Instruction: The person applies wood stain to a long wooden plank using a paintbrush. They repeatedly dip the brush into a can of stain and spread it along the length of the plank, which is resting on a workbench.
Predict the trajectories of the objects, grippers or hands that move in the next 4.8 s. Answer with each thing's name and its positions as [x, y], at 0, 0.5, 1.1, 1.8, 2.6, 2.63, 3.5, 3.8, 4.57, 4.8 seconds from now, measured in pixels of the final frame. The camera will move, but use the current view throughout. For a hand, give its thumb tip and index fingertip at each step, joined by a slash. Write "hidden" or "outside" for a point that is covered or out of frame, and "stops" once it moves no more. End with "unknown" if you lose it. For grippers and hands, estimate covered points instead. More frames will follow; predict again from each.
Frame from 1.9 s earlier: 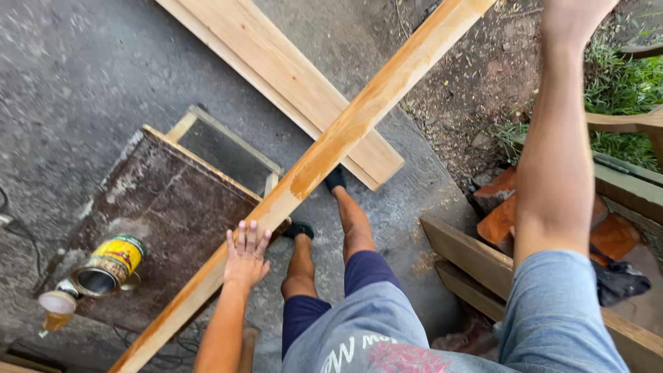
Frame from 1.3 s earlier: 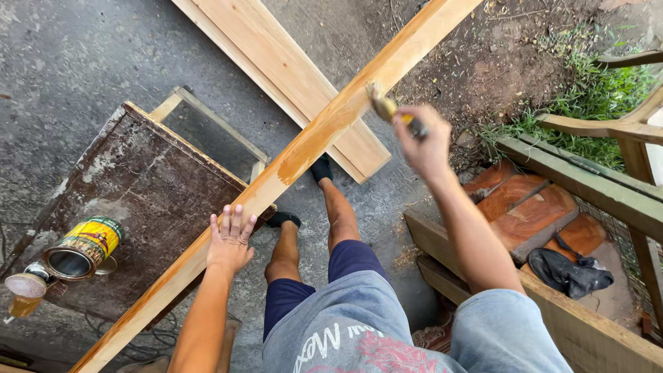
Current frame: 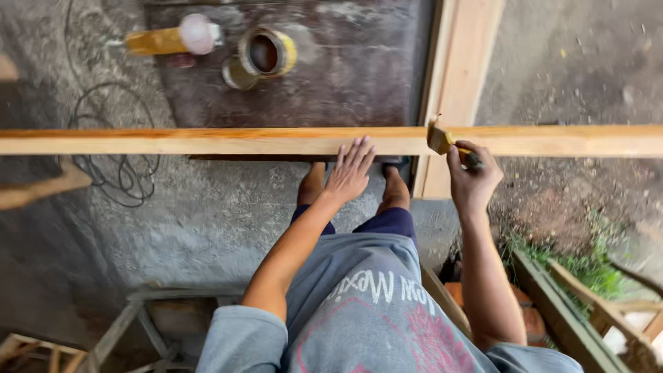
yellow-handled paintbrush: [451, 147] [226, 112] [232, 101] [270, 132] [292, 161] [277, 164] [525, 141] [481, 137] [505, 144] [395, 146]
left hand: [361, 176]/[368, 150] [227, 208]/[205, 182] [224, 205]/[213, 185] [192, 221]/[191, 221] [173, 216]/[176, 208] [173, 217]/[177, 208] [238, 214]/[239, 202] [248, 218]/[250, 207] [245, 222]/[244, 208] [244, 221]/[241, 208]
right hand: [448, 149]/[453, 144] [224, 109]/[232, 106] [225, 100]/[234, 95] [275, 133]/[276, 130] [293, 167]/[296, 162] [279, 170]/[280, 165] [511, 138]/[512, 138] [483, 145]/[487, 140] [496, 146]/[499, 145] [387, 154]/[393, 151]

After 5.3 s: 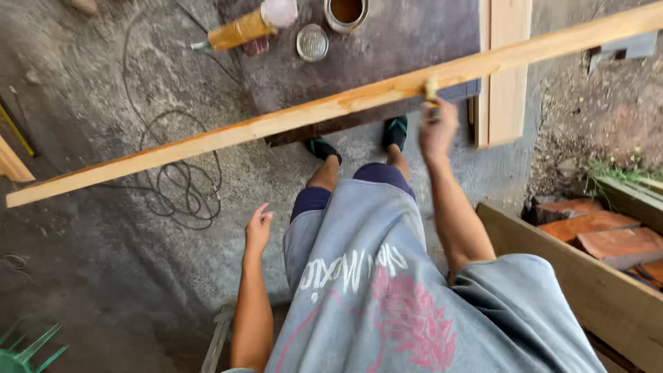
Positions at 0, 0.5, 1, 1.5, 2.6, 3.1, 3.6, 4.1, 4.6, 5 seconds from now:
yellow-handled paintbrush: [432, 98] [416, 134] [419, 96] [474, 218] [486, 61] [374, 9] [374, 1] outside [387, 29] [273, 107]
left hand: [271, 218]/[266, 207] [255, 223]/[250, 212] [277, 190]/[274, 180] [253, 154]/[249, 133] [272, 223]/[263, 208] [326, 286]/[309, 279] [337, 296]/[321, 291] [325, 290]/[311, 286] [245, 254]/[234, 246] [186, 219]/[177, 208]
right hand: [424, 115]/[429, 110] [414, 128]/[421, 124] [420, 96]/[428, 90] [478, 203]/[485, 202] [497, 71]/[502, 64] outside outside outside [394, 18]/[396, 20] [278, 106]/[281, 102]

